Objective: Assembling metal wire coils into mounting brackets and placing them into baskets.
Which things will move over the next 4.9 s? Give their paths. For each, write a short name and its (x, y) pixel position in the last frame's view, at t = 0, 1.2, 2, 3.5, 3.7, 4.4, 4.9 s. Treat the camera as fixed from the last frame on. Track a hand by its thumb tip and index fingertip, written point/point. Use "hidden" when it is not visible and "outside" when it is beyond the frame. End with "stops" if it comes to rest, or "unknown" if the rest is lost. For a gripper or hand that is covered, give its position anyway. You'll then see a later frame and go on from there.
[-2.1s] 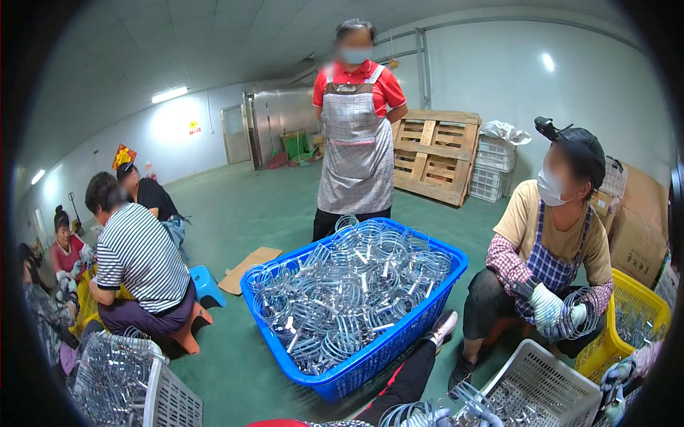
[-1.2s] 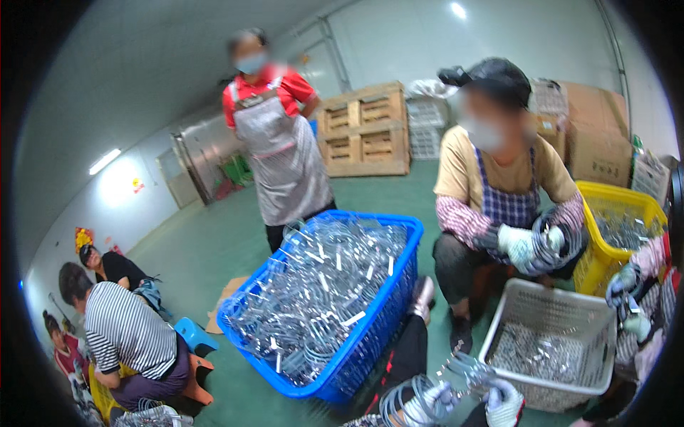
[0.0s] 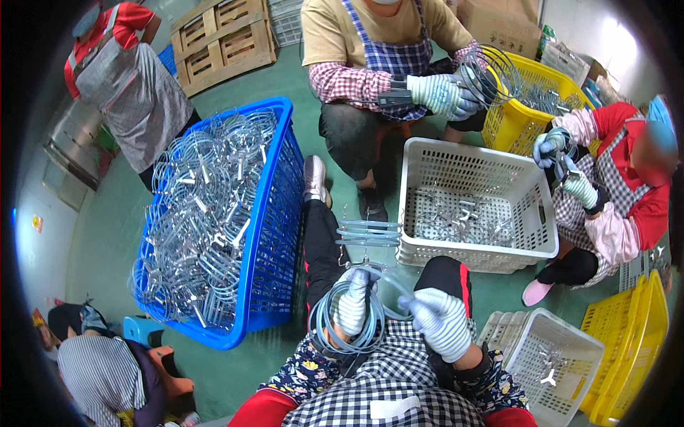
metal bracket with wire coils: (368, 241) (380, 251) (387, 265) (351, 241) (375, 240) (427, 235) (409, 238)
bunch of blue-grey wire rings: (346, 318) (361, 332) (354, 339) hidden hidden (372, 311) (365, 315)
left hand: (361, 272)/(375, 275) (364, 282)/(366, 266) (372, 292)/(371, 286) (350, 274)/(358, 279) (366, 272)/(375, 278) (390, 282)/(397, 288) (385, 290)/(394, 294)
right hand: (410, 304)/(404, 303) (466, 218)/(457, 203) (433, 223)/(427, 217) (388, 286)/(386, 281) (372, 303)/(367, 296) (400, 292)/(400, 284) (406, 291)/(410, 279)

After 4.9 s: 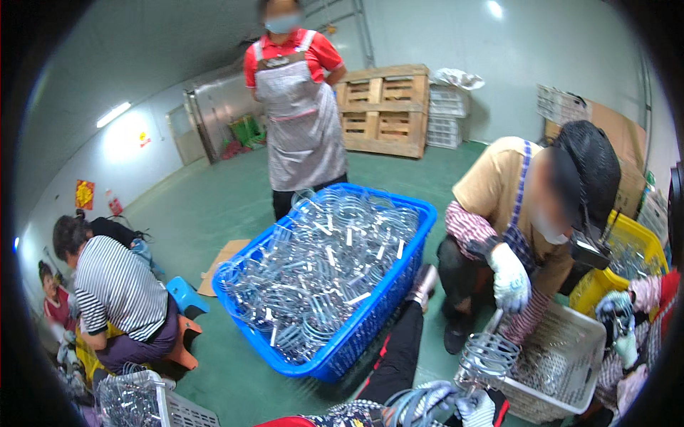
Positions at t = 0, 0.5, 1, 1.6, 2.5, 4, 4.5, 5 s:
metal bracket with wire coils: (486, 361) (458, 351) (285, 254) hidden hidden hidden hidden hidden
bunch of blue-grey wire rings: (419, 406) (416, 412) (271, 319) (257, 270) (413, 396) (447, 403) outside (403, 410)
left hand: (447, 394)/(450, 399) (452, 389)/(455, 395) (285, 290)/(293, 290) (270, 270)/(269, 257) (436, 394)/(438, 390) (469, 402)/(471, 407) (479, 409)/(489, 391) (461, 392)/(462, 406)
right hand: (459, 401)/(467, 393) (440, 399)/(448, 395) (442, 403)/(445, 393) (432, 412)/(435, 404) outside/(481, 417) unknown

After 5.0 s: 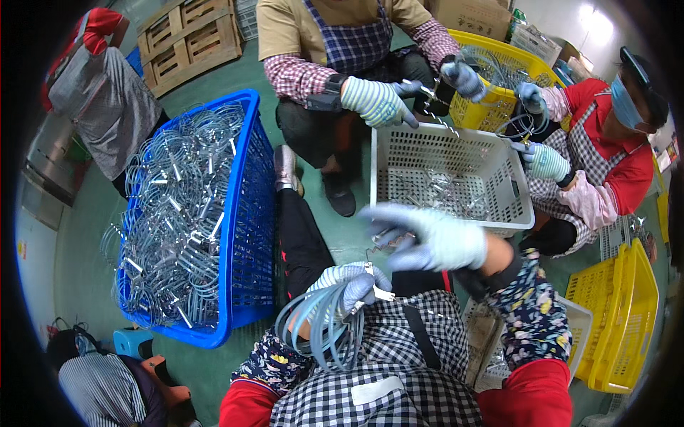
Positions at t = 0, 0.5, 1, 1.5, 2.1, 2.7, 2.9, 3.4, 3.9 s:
bunch of blue-grey wire rings: (321, 325) (319, 330) (332, 321) (363, 334) (362, 304) (373, 294) (365, 289) (341, 298) (347, 296)
metal bracket with wavy prongs: (376, 280) (374, 281) (348, 248) (354, 271) hidden hidden hidden (327, 230) hidden
left hand: (367, 272)/(384, 284) (367, 284)/(387, 298) (353, 260)/(366, 267) (371, 277)/(373, 269) (371, 257)/(381, 252) (359, 240)/(375, 234) (347, 229)/(354, 228) (347, 249)/(352, 240) (338, 244)/(356, 243)
right hand: (390, 249)/(374, 225) (371, 237)/(354, 235) (391, 234)/(379, 214) (395, 228)/(379, 247) (377, 279)/(376, 265) (379, 262)/(387, 255) (387, 274)/(386, 265) (394, 267)/(390, 264) (390, 261)/(388, 242)

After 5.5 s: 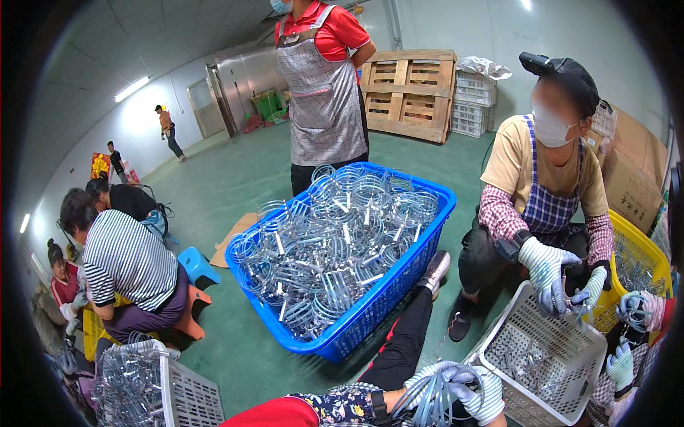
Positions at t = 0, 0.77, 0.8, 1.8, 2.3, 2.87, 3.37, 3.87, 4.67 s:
bunch of blue-grey wire rings: (430, 399) hidden hidden (429, 391) (425, 374) (412, 396) (411, 422) (421, 408) (415, 398)
metal bracket with wavy prongs: hidden hidden hidden (445, 333) (434, 323) (446, 348) (457, 373) (461, 353) (454, 342)
right hand: (459, 386)/(463, 376) (457, 387)/(455, 381) (457, 385)/(455, 380) (468, 376)/(470, 361) (509, 372)/(510, 363) (508, 349)/(509, 334) (510, 348)/(502, 340) (512, 358)/(517, 347) (493, 377)/(519, 355)

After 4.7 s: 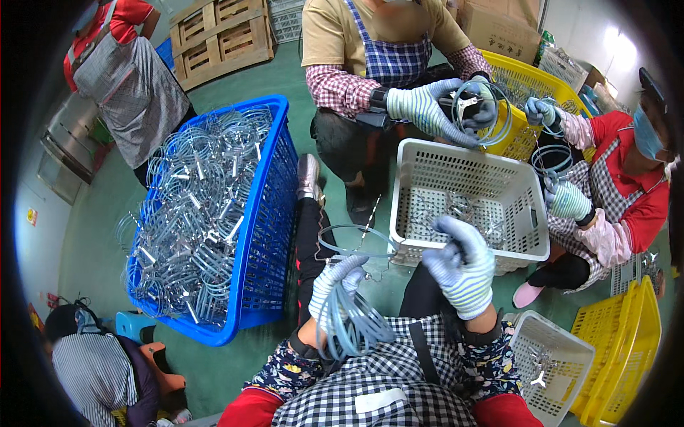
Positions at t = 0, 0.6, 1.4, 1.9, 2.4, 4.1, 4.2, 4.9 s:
bunch of blue-grey wire rings: (353, 325) (347, 317) (387, 276) (383, 302) (377, 334) (361, 345) (363, 343) (352, 330)
metal bracket with wavy prongs: (353, 243) (351, 236) (408, 237) (377, 242) (384, 259) (380, 268) (384, 268) (375, 258)
left hand: (364, 271)/(366, 255) (365, 264)/(366, 251) (370, 283)/(378, 273) (372, 286)/(377, 268) (380, 294)/(380, 286) (380, 290)/(385, 283) (380, 288)/(387, 285) (377, 285)/(382, 279)
right hand: (418, 263)/(434, 225) (379, 334)/(380, 315) (450, 232)/(445, 218) (439, 242)/(436, 229) (430, 232)/(423, 222) (435, 269)/(429, 257) (440, 266)/(432, 256) (413, 279)/(420, 251)

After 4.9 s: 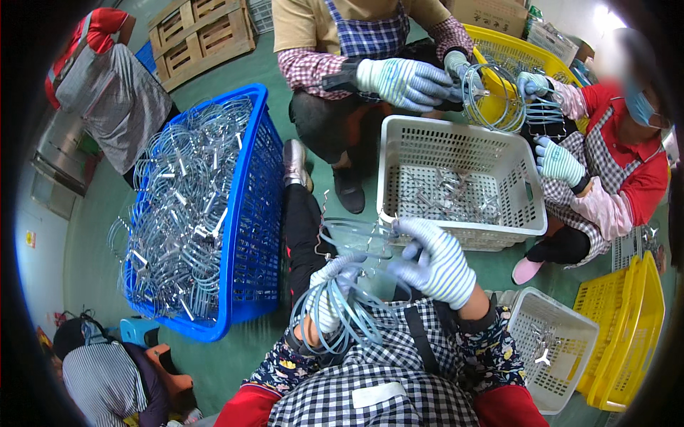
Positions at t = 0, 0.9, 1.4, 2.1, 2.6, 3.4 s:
bunch of blue-grey wire rings: (338, 316) (353, 323) (354, 336) (362, 342) (354, 332) (349, 334)
metal bracket with wavy prongs: (355, 239) (363, 251) (362, 254) (379, 269) (368, 243) (376, 256)
left hand: (357, 267)/(366, 261) (357, 281)/(357, 269) (353, 276)/(357, 272) (369, 293)/(369, 280) (351, 270)/(362, 265) (354, 280)/(363, 269)
right hand: (394, 258)/(400, 229) (442, 214)/(437, 199) (410, 237)/(409, 228) (415, 222)/(409, 211) (420, 215)/(416, 212) (428, 210)/(422, 205)

